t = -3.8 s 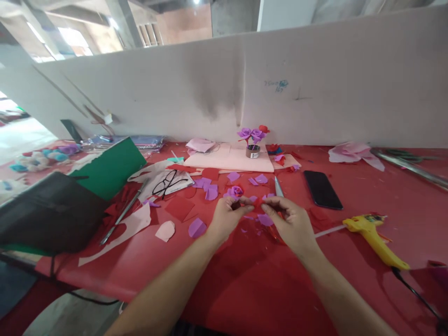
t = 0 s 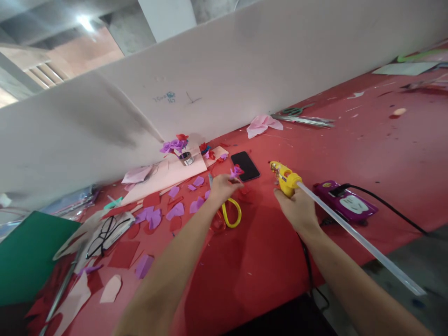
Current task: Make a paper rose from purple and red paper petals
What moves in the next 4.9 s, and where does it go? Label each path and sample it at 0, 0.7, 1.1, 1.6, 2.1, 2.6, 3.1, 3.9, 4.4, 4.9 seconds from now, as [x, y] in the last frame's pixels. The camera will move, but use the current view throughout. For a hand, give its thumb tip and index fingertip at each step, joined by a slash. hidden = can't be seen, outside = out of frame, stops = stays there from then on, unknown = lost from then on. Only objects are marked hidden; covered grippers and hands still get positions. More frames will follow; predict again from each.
yellow hot glue gun: [287, 180] [283, 182] [204, 214] [184, 205] [179, 214] [176, 223] [176, 222] [178, 219] [181, 218] [182, 217]
purple and red paper rose: [236, 173] [195, 179] [167, 215] [146, 215] [149, 223] [154, 223] [152, 221] [152, 223] [161, 220] [158, 223]
red paper petal: [243, 189] [217, 204] [194, 217] [171, 212] [179, 220] [182, 223] [179, 222] [178, 224] [182, 220] [178, 222]
left hand: [241, 186]/[241, 186] [220, 193]/[215, 189] [194, 223]/[193, 221] [169, 213]/[173, 208] [178, 223]/[178, 224] [182, 226]/[183, 226] [180, 226]/[180, 226] [179, 227]/[178, 230] [185, 225]/[180, 226] [177, 223]/[181, 225]
right hand: [276, 189]/[278, 186] [272, 189]/[279, 196] [197, 220]/[206, 215] [188, 207]/[200, 209] [186, 218]/[193, 220] [184, 225]/[192, 222] [184, 224]/[195, 222] [187, 223]/[197, 224] [188, 222]/[199, 225] [189, 220]/[199, 223]

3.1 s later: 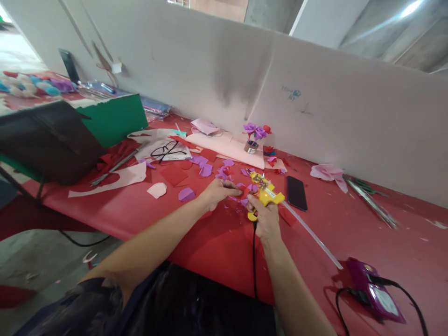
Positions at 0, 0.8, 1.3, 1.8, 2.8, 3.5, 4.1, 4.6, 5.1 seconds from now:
yellow hot glue gun: [265, 192] [266, 192] [267, 193] [266, 193] [269, 194] [248, 232] [244, 231] [247, 228] [247, 228]
purple and red paper rose: [224, 173] [226, 174] [230, 178] [229, 177] [218, 192] [224, 198] stops
red paper petal: [243, 190] [245, 191] [245, 191] [245, 190] hidden [213, 218] stops
left hand: [245, 194]/[239, 193] [246, 195]/[239, 195] [247, 196]/[239, 193] [246, 190]/[242, 194] [207, 212]/[212, 210] [213, 217]/[216, 214] stops
right hand: [249, 195]/[253, 200] [249, 196]/[253, 203] [250, 196]/[254, 205] [250, 196]/[253, 203] [254, 193]/[257, 195] [236, 239]/[241, 256] [233, 237]/[242, 255] [236, 235]/[247, 254] [236, 235]/[251, 258]

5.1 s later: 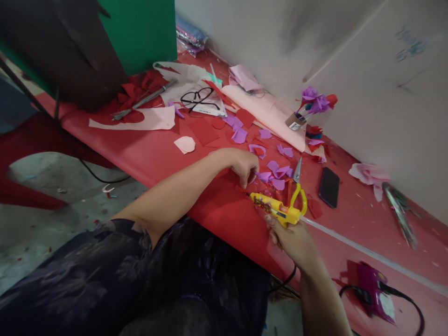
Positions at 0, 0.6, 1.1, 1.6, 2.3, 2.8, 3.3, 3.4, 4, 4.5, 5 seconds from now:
yellow hot glue gun: [279, 210] [279, 212] [274, 214] [276, 219] [275, 219] [286, 227] [287, 224] [298, 231] [338, 230] [339, 234] [339, 234]
purple and red paper rose: [262, 176] [262, 176] [263, 177] [263, 177] [263, 177] [263, 177] [262, 177] [261, 176] [273, 161] [269, 170] [268, 171]
red paper petal: [242, 189] [242, 190] [241, 190] [242, 191] [242, 191] [241, 190] [240, 190] [239, 190] [258, 183] [265, 180] [263, 180]
left hand: [242, 188]/[248, 186] [243, 188]/[249, 186] [242, 188]/[248, 187] [242, 188]/[247, 186] [243, 187]/[248, 187] [242, 187]/[248, 186] [242, 187]/[247, 186] [242, 187]/[247, 185] [261, 183]/[261, 172] [256, 183]/[260, 172] [252, 181]/[259, 172]
right hand: [265, 213]/[276, 239] [265, 216]/[276, 241] [262, 219]/[273, 242] [263, 221]/[273, 243] [261, 221]/[265, 236] [268, 229]/[280, 250] [271, 227]/[282, 253] [283, 235]/[292, 260] [330, 221]/[333, 215] [259, 187]/[258, 182] [260, 188]/[258, 181]

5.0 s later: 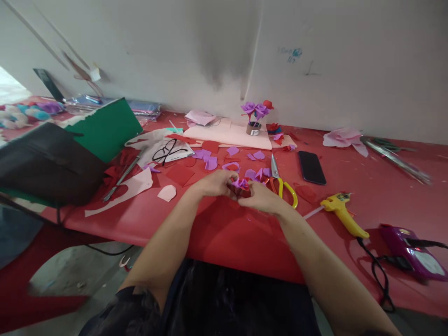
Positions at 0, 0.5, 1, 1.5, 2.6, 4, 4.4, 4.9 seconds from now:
purple and red paper rose: [242, 184] [234, 168] [236, 168] [242, 157] [252, 167] [247, 171] stops
red paper petal: [241, 194] [241, 183] [243, 179] [271, 166] [269, 167] [263, 167] [262, 167] [261, 170]
left hand: [233, 198]/[235, 188] [240, 189]/[241, 180] [243, 185]/[242, 177] [245, 162]/[246, 173] [251, 173]/[249, 171] [248, 180]/[250, 180] [247, 179]/[250, 180] [250, 175]/[251, 173]
right hand: [240, 202]/[237, 197] [243, 187]/[245, 182] [246, 181]/[244, 185] [275, 164]/[274, 165] [276, 166]/[274, 165] [266, 169]/[266, 166] [267, 170]/[266, 167] [268, 173]/[265, 169]

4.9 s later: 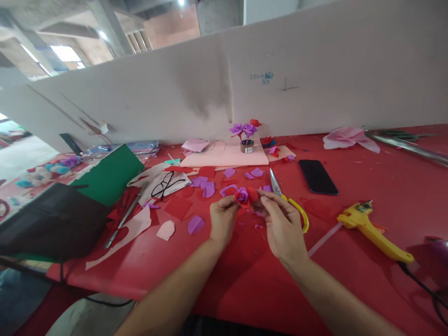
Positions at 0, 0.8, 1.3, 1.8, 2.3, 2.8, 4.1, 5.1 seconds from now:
left hand: [245, 201]/[246, 197] [244, 202]/[247, 197] [243, 202]/[248, 203] [247, 203]/[248, 201] [252, 206]/[249, 208] [251, 205]/[245, 205] [245, 204]/[248, 203] [249, 205]/[250, 205]
right hand: [261, 197]/[257, 193] [248, 204]/[251, 196] [247, 205]/[249, 196] [257, 195]/[255, 193] [259, 195]/[263, 198] [257, 196]/[262, 199] [247, 207]/[248, 199] [243, 208]/[244, 207]

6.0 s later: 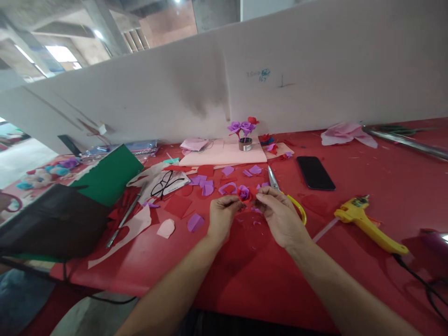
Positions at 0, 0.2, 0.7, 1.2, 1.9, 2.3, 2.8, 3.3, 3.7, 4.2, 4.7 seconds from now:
purple and red paper rose: [244, 193] [244, 194] [246, 196] [238, 189] [238, 188] [238, 190] [234, 191] [247, 196] [243, 194] [241, 192] [247, 200]
red paper petal: [254, 193] [256, 195] [254, 194] [244, 198] [245, 195] [245, 194] [244, 193] [253, 196] [255, 194] [249, 192] [256, 201]
right hand: [256, 194]/[260, 197] [262, 191]/[263, 197] [267, 184]/[256, 190] [250, 205]/[247, 199] [249, 199]/[248, 196] [247, 202]/[246, 196] [247, 208]/[239, 201] [253, 192]/[253, 194] [262, 189]/[259, 188] [243, 201]/[247, 199] [242, 207]/[244, 203]

